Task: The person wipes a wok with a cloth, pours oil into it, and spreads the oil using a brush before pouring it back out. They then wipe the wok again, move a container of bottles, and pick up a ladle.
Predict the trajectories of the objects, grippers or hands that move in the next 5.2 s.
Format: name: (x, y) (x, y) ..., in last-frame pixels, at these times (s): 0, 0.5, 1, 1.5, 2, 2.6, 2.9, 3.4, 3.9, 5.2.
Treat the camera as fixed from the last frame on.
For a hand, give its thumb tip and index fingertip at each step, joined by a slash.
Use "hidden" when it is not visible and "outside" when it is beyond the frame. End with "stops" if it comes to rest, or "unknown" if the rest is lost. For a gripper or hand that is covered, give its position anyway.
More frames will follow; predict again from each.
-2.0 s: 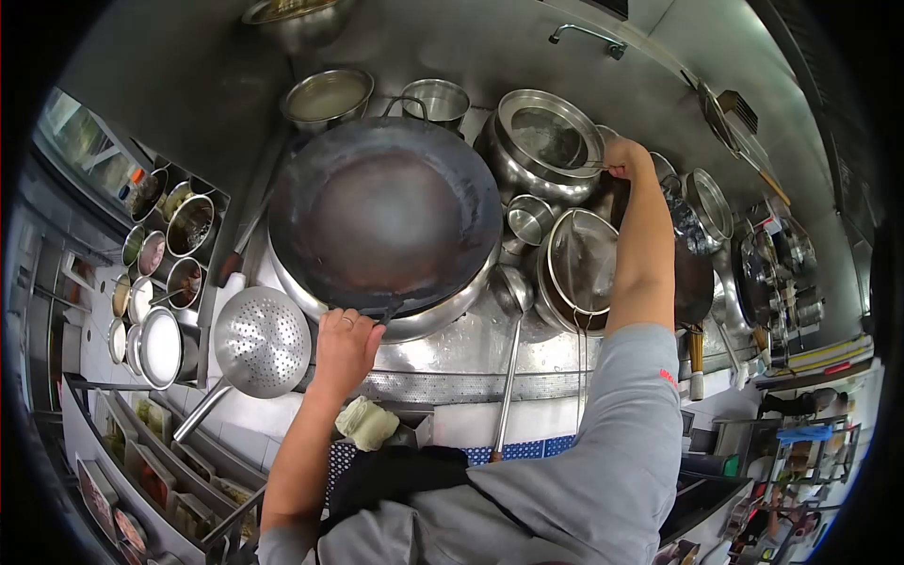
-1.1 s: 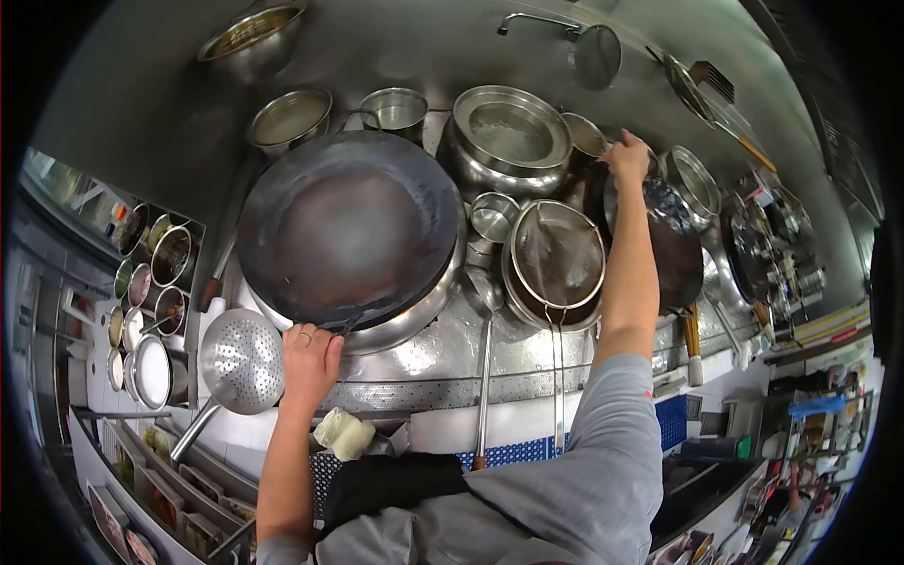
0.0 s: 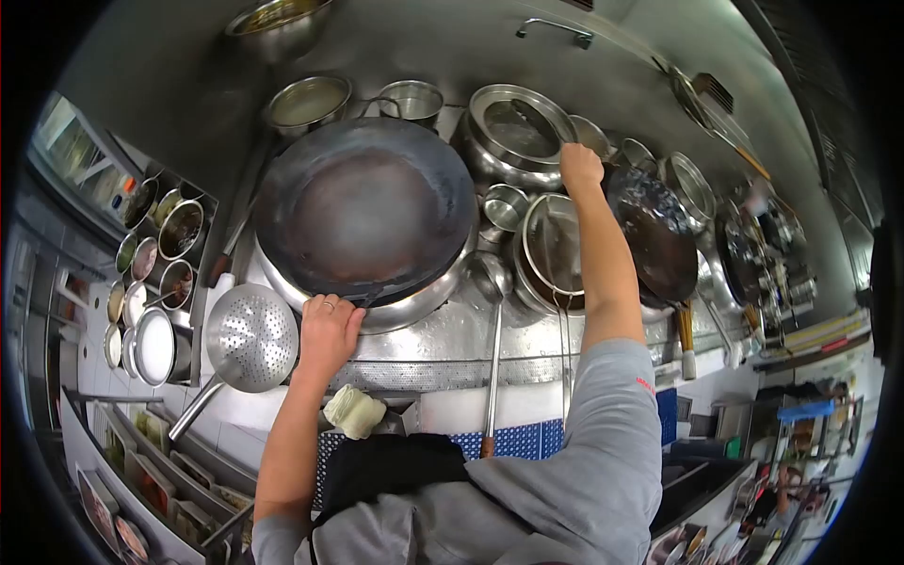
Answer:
fine mesh skimmer: (534, 121) (517, 131) (580, 98) (594, 136) (601, 104) (605, 226) (563, 295) (558, 345) (559, 359) (571, 504)
left hand: (363, 313)/(352, 313) (362, 314)/(352, 315) (364, 312)/(354, 314) (362, 312)/(355, 313) (363, 312)/(354, 316) (360, 325)/(353, 311) (356, 329)/(353, 308) (350, 332)/(352, 305) (348, 334)/(353, 306) (357, 329)/(359, 302)
right hand: (571, 156)/(571, 157) (553, 172)/(552, 174) (607, 159)/(604, 153) (605, 156)/(607, 156) (613, 176)/(616, 166) (571, 361)/(573, 360) (519, 435)/(521, 427) (499, 471)/(500, 465) (493, 481)/(493, 476) (539, 496)/(538, 488)

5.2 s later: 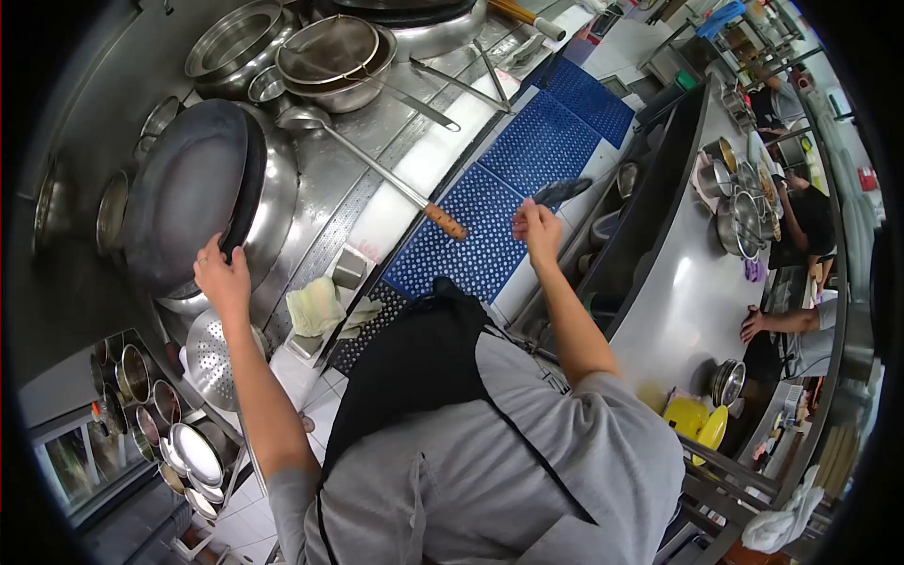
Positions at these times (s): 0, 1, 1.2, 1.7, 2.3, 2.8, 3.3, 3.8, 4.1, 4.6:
fine mesh skimmer: (561, 192) (474, 217) (459, 221) hidden hidden hidden hidden hidden hidden hidden
left hand: (235, 251)/(218, 235) (238, 254)/(218, 239) (238, 255)/(218, 238) (239, 255)/(201, 234) (244, 272)/(206, 254) (372, 400)/(370, 399) (353, 407)/(350, 401) (354, 410)/(355, 408) (358, 423)/(360, 430) (351, 412)/(353, 410)
right hand: (526, 212)/(519, 208) (451, 189)/(463, 184) (449, 196)/(459, 187) (497, 274)/(499, 274) (484, 262)/(481, 265) (473, 300)/(471, 300) (454, 325)/(458, 315) (461, 316)/(459, 318) (455, 327)/(459, 323) (426, 314)/(427, 311)

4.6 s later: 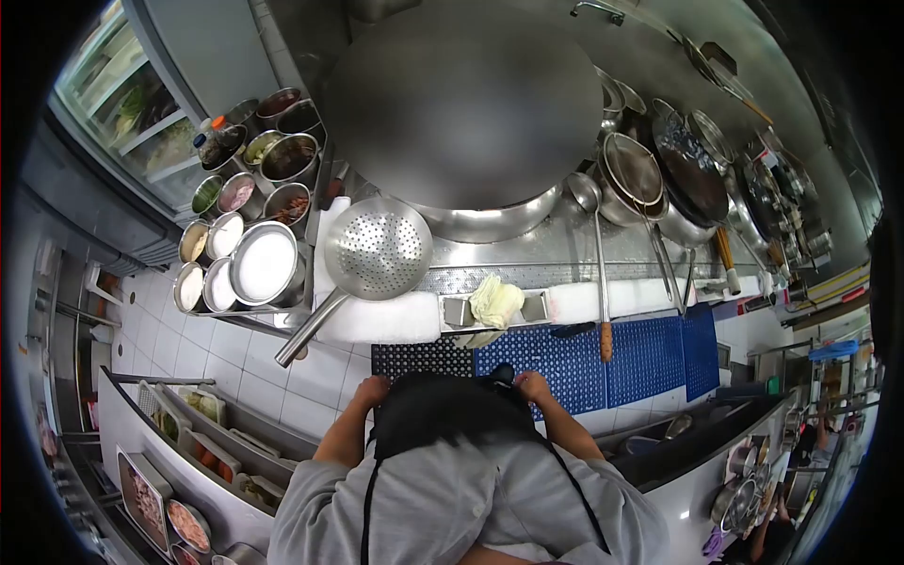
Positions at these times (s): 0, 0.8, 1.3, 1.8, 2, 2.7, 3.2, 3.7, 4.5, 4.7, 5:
steel ladle with wooden handle: (600, 251) (600, 251) (600, 251) (600, 251) (598, 248) (611, 238) (557, 156) (530, 162) (441, 52) (445, 45) (493, 78)
left hand: (388, 386)/(387, 386) (390, 379)/(388, 385) (428, 321)/(431, 317) (492, 222)/(494, 189) (511, 201)/(501, 197) (516, 194)/(500, 200) stops
right hand: (515, 383)/(516, 383) (524, 384)/(524, 383) (519, 385)/(521, 384) (570, 357)/(571, 354) (607, 331)/(617, 327) (595, 321)/(597, 324) (588, 212)/(585, 190) (548, 172)/(544, 179) (438, 40)/(436, 42) (441, 60)/(442, 63) (507, 115)/(511, 111)

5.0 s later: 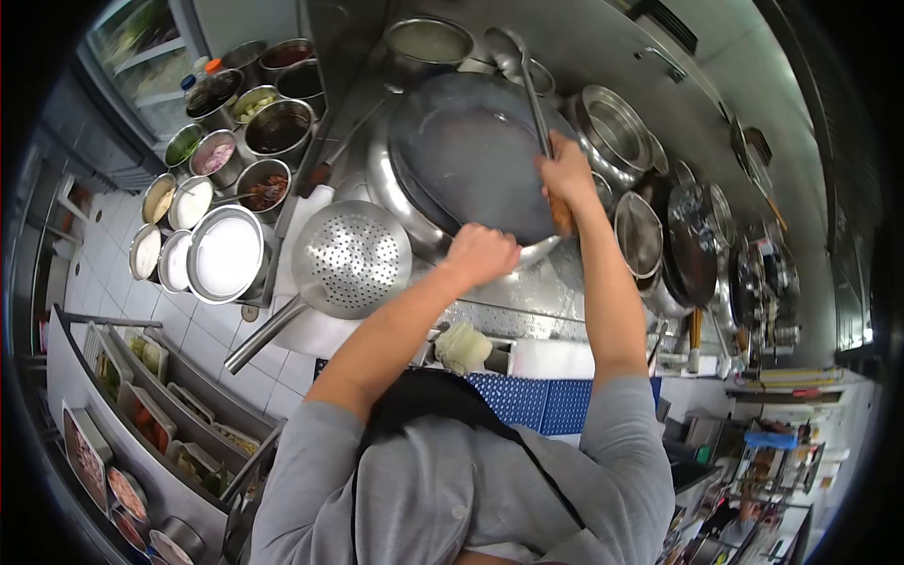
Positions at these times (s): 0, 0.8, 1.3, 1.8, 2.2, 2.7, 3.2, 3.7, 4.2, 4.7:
steel ladle with wooden handle: (533, 102) (517, 191) (483, 53) (543, 111) (563, 218) (527, 198) (483, 53) (548, 123) (564, 217) (522, 161)
right hand: (539, 161)/(545, 156) (560, 205)/(530, 208) (495, 53)/(492, 56) (551, 168)/(552, 160) (561, 265)/(557, 261) (560, 210)/(533, 212) (486, 60)/(487, 65) (553, 178)/(553, 173) (570, 253)/(563, 250) (557, 174)/(539, 180)

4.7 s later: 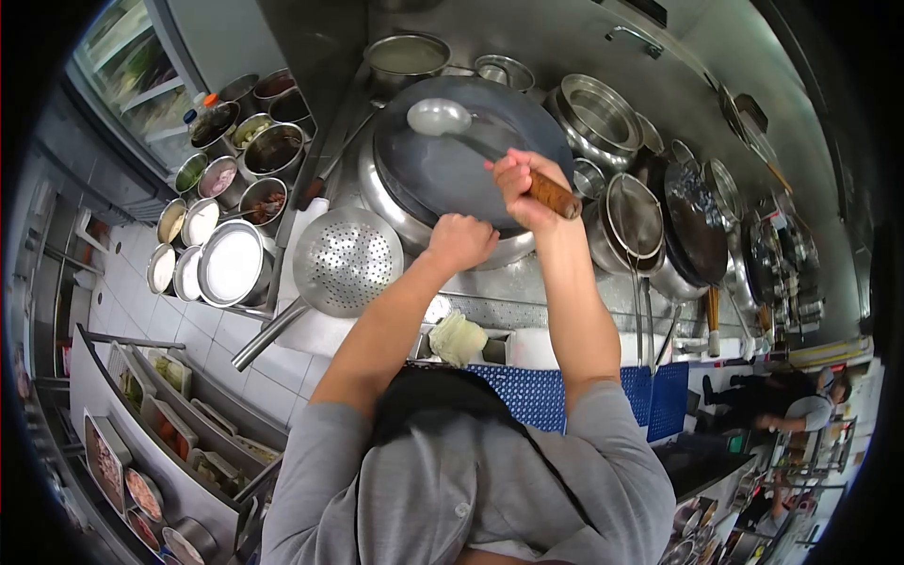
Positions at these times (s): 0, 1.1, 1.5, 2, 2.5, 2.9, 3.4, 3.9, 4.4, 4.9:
steel ladle with wooden handle: (482, 145) (520, 154) (520, 196) (465, 139) (436, 53) (489, 99) (533, 191) (475, 174) (431, 49) (502, 116)
right hand: (513, 151)/(498, 160) (531, 203)/(540, 179) (540, 232)/(538, 233) (507, 144)/(477, 155) (439, 76)/(441, 78) (505, 149)/(508, 134) (545, 239)/(541, 231) (516, 185)/(490, 195) (441, 65)/(444, 69) (519, 184)/(529, 155)

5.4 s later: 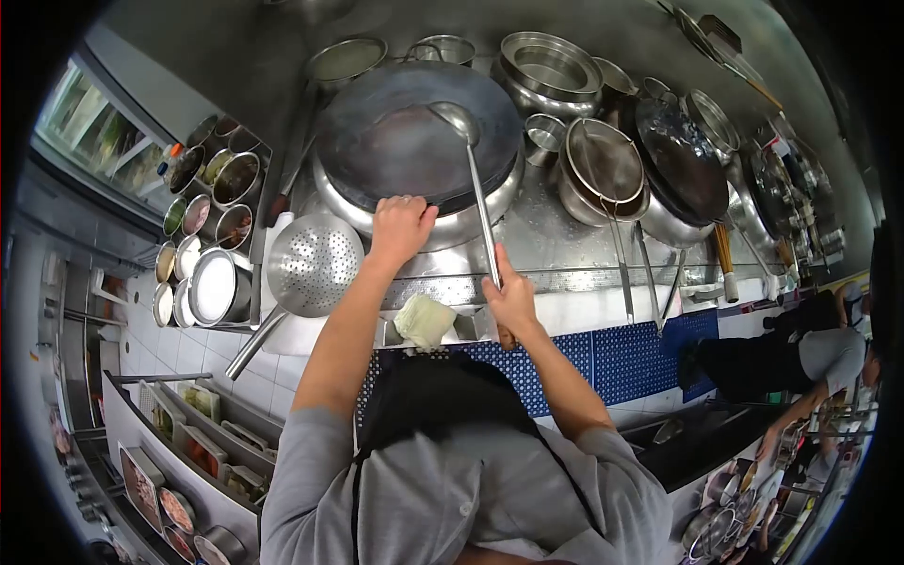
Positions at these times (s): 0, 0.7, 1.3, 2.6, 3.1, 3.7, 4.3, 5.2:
steel ladle with wooden handle: (477, 191) (482, 199) (478, 182) (586, 73) (478, 156) (457, 208) (466, 210) (563, 271)
chrome swivel faucet: hidden hidden hidden outside (548, 3) hidden hidden hidden
left hand: (434, 211)/(420, 216) (433, 216)/(422, 212) (429, 218)/(420, 211) (434, 207)/(419, 218) (426, 222)/(421, 209) (419, 270)/(407, 228) (425, 329)/(435, 284) (447, 327)/(450, 319)
right hand: (487, 279)/(502, 243) (485, 283)/(499, 248) (479, 266)/(496, 233) (579, 107)/(581, 107) (477, 239)/(497, 208) (458, 286)/(477, 250) (463, 297)/(482, 267) (573, 343)/(582, 335)

